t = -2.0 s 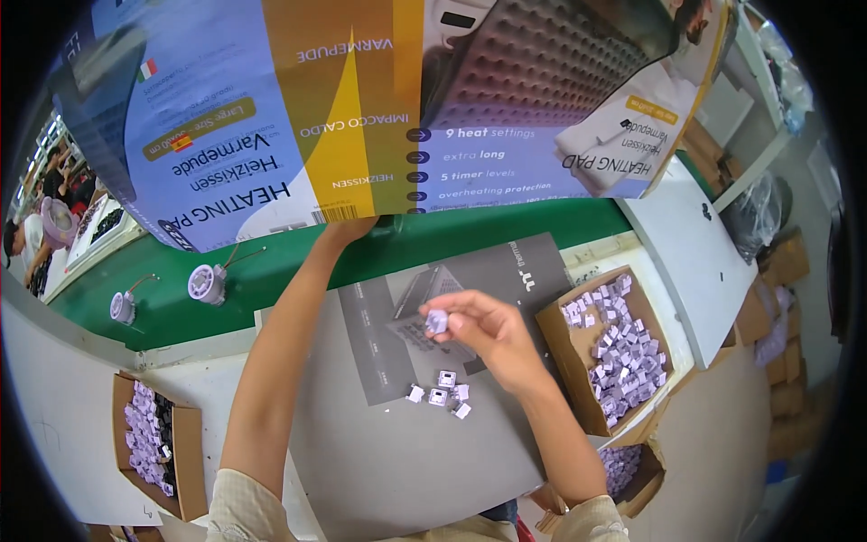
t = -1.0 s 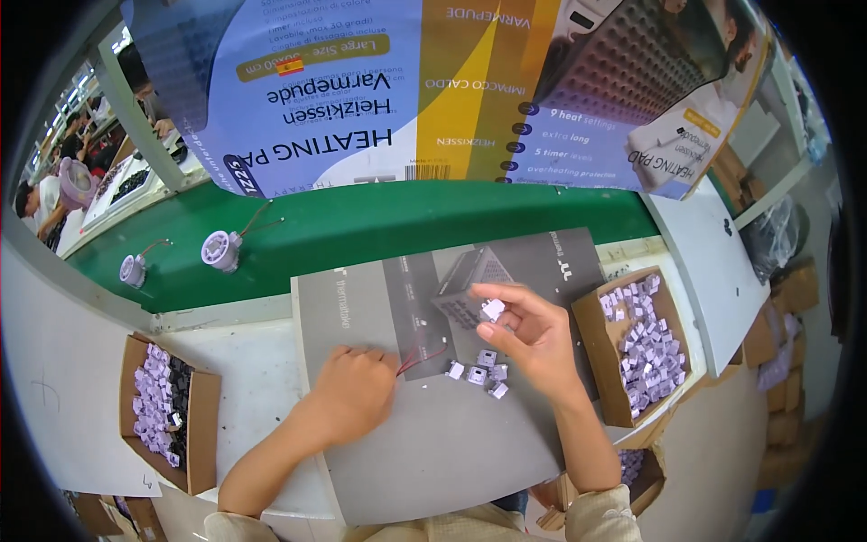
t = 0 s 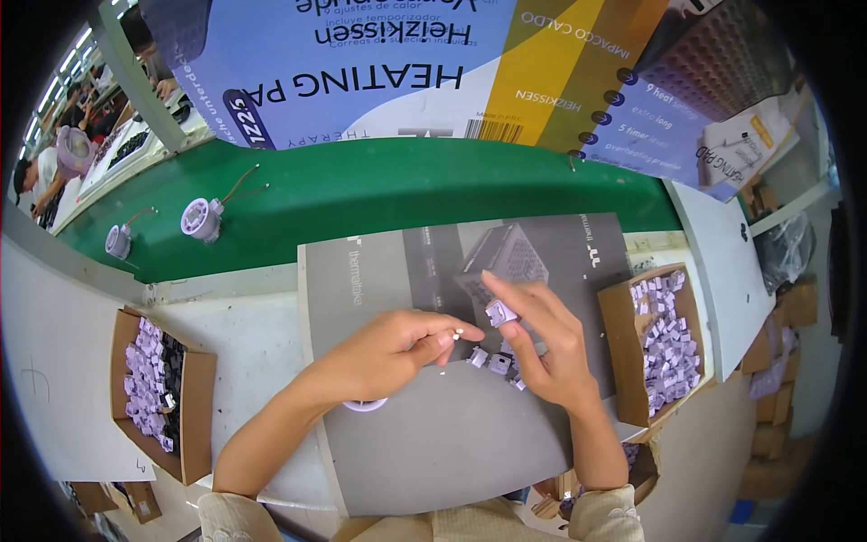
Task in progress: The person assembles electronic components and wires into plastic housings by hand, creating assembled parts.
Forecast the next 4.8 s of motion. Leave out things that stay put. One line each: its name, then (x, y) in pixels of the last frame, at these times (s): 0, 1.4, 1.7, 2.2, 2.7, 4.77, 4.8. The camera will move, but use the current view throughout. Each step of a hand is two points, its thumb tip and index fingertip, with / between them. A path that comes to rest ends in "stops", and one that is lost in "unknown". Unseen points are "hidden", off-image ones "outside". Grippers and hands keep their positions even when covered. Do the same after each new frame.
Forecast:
round purple housing with wires: (363, 401) (363, 401) (363, 401) (363, 401) (363, 401) (306, 211) (294, 200)
small square purple connector: (500, 313) (453, 335) (447, 343) (455, 344) (450, 358) (328, 195) (314, 185)
left hand: (455, 335)/(477, 332) (446, 336)/(446, 339) (442, 355)/(440, 354) (446, 365)/(437, 360) (446, 376)/(436, 368) (330, 241)/(309, 189) (315, 235)/(294, 186)
right hand: (500, 325)/(493, 278) (477, 345)/(468, 314) (477, 353)/(461, 324) (476, 357)/(465, 330) (469, 369)/(456, 346) (496, 356)/(504, 302) (493, 363)/(499, 310)

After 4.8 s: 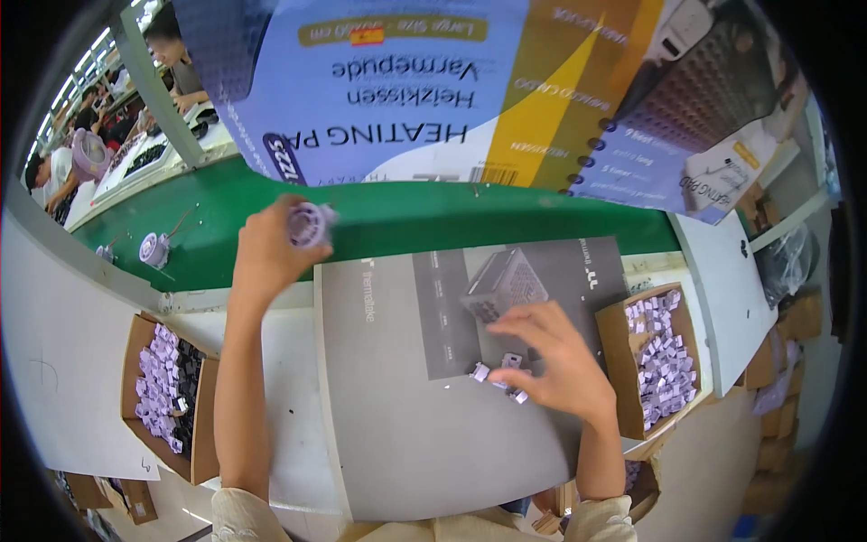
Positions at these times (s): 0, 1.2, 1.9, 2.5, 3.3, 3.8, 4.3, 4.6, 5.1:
round purple housing with wires: (308, 225) (192, 256) stops
round purple housing with wires: hidden hidden (335, 364) hidden hidden hidden (363, 373) stops
small square purple connector: (329, 214) (210, 240) stops
small square purple connector: hidden (534, 316) (517, 330) (525, 303) (492, 334) (484, 340) (476, 347) (472, 342) (479, 353)
left hand: (324, 256)/(304, 210) (431, 200)/(427, 165) (404, 369)/(411, 355) (433, 363)/(466, 351) (454, 353)/(454, 350) (455, 355)/(452, 357) (459, 356)/(457, 360) (455, 347)/(453, 354) (459, 363)/(456, 363)
right hand: (490, 377)/(496, 327) (526, 338)/(522, 290) (524, 344)/(513, 310) (537, 319)/(521, 279) (500, 332)/(489, 317) (489, 350)/(476, 321) (483, 360)/(471, 331) (477, 357)/(469, 325) (485, 357)/(471, 335)

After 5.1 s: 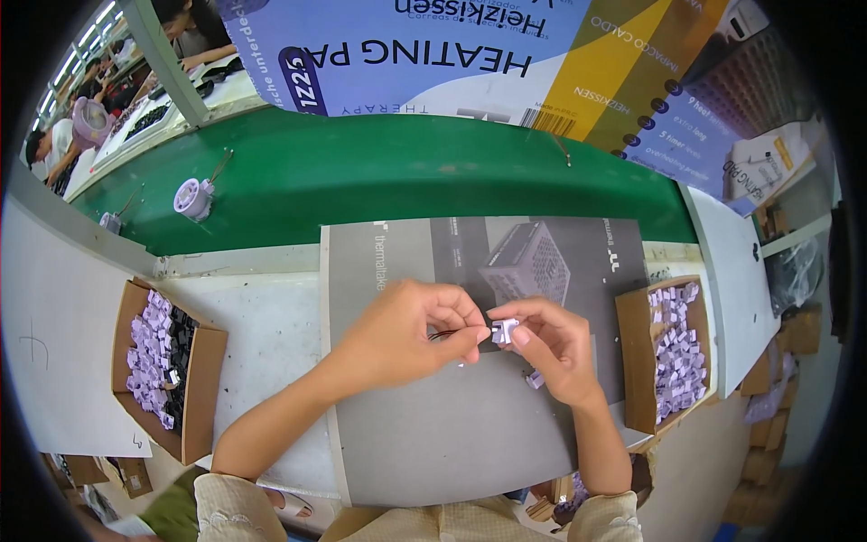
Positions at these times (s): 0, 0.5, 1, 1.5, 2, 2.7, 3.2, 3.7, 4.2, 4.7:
round purple housing with wires: (373, 344) (373, 344) (373, 344) (373, 344) (373, 344) (417, 347) (438, 335) (438, 310) (437, 296) (443, 300)
small square purple connector: (504, 331) (507, 327) (512, 332) (546, 331) (504, 353) (512, 350) (504, 340) (489, 348) (487, 327) (479, 338)
left hand: (482, 340)/(479, 340) (478, 328)/(474, 329) (479, 336)/(477, 336) (451, 329)/(445, 322) (408, 350)/(408, 336) (433, 365)/(437, 330) (453, 356)/(458, 329) (443, 345)/(453, 334) (455, 330)/(457, 322) (451, 336)/(470, 319)
right hand: (510, 336)/(496, 311) (506, 336)/(495, 307) (497, 343)/(490, 313) (481, 339)/(480, 307) (453, 350)/(453, 328) (458, 356)/(458, 331) (476, 351)/(479, 327) (491, 359)/(485, 332) (477, 351)/(484, 314) (478, 353)/(482, 328)

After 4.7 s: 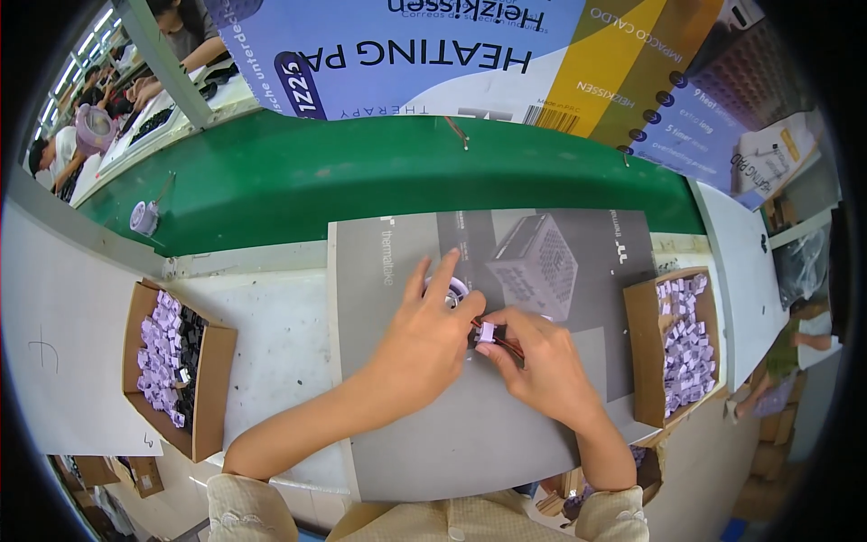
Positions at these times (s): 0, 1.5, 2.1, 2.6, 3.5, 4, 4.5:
round purple housing with wires: (451, 294) (432, 238) (246, 160) stops
small square purple connector: (486, 332) (463, 238) hidden hidden (253, 154) stops
small square purple connector: hidden hidden hidden (532, 302) (527, 319) (541, 309) (543, 305)
left hand: (460, 330)/(479, 313) (437, 282)/(428, 218) (312, 125)/(298, 101) (326, 137)/(321, 110) (408, 355)/(404, 321) (479, 331)/(474, 330) (503, 329)/(506, 326)
right hand: (487, 347)/(490, 322) (532, 325)/(550, 270) (518, 339)/(523, 313) (525, 315)/(530, 286) (520, 336)/(523, 302) (537, 325)/(544, 286) (540, 330)/(549, 302)

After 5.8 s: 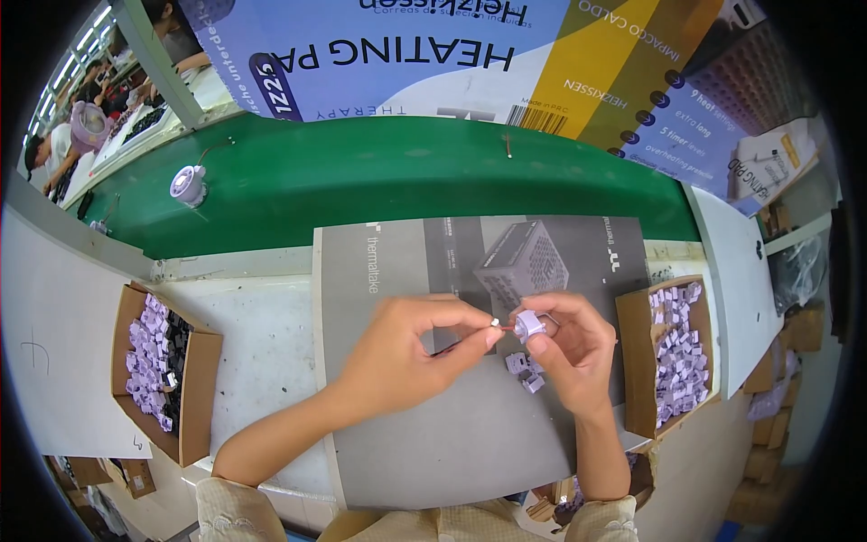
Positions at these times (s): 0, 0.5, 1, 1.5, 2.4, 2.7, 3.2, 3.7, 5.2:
round purple housing with wires: hidden hidden hidden (424, 372) (478, 363) (473, 364) (291, 163) (204, 185) (204, 185)
small square purple connector: (528, 325) (513, 329) (498, 347) (452, 361) (496, 348) (501, 349) (311, 165) hidden (221, 171)
left hand: (492, 345)/(496, 335) (485, 342)/(490, 340) (469, 373)/(457, 363) (407, 388)/(422, 337) (468, 384)/(477, 312) (471, 383)/(483, 309) (313, 192)/(291, 158) (374, 85)/(396, 83) (469, 365)/(486, 361)
right hand: (528, 337)/(530, 299) (510, 345)/(515, 305) (504, 360)/(495, 323) (468, 366)/(459, 344) (493, 359)/(498, 328) (496, 360)/(500, 329) (567, 324)/(578, 282) (512, 387)/(512, 362) (522, 344)/(532, 302)

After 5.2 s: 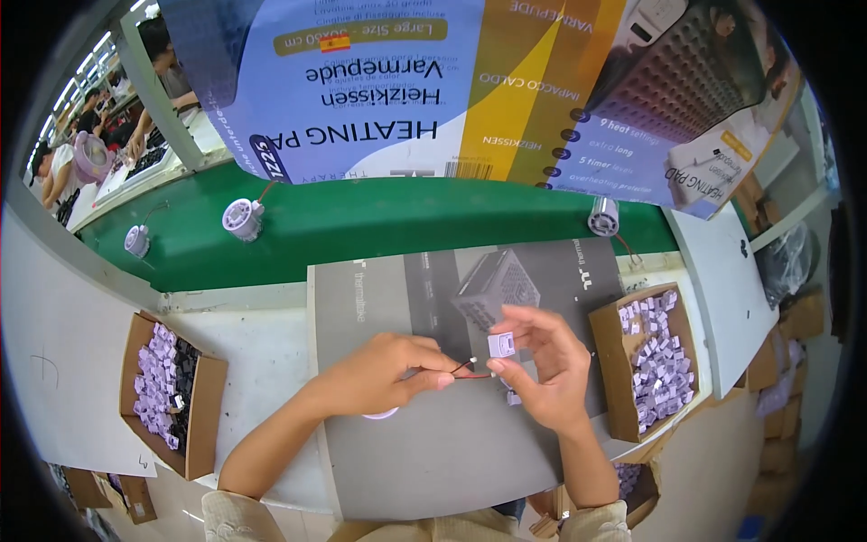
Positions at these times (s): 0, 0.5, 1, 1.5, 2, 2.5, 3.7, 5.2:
small square purple connector: (501, 344) (500, 334) (494, 341) (485, 348) (484, 347) (478, 350) (472, 354) (470, 361)
left hand: (447, 382)/(464, 379) (456, 365)/(466, 359) (462, 360)/(465, 369) (456, 359)/(454, 354) (457, 359)/(455, 358) (450, 356)/(452, 358) (454, 359)/(453, 362) (442, 371)/(440, 359)
right hand: (491, 360)/(497, 322) (493, 349)/(499, 320) (497, 354)/(492, 321) (488, 364)/(483, 332) (490, 362)/(483, 332) (481, 360)/(474, 331) (480, 365)/(471, 337) (482, 374)/(471, 350)

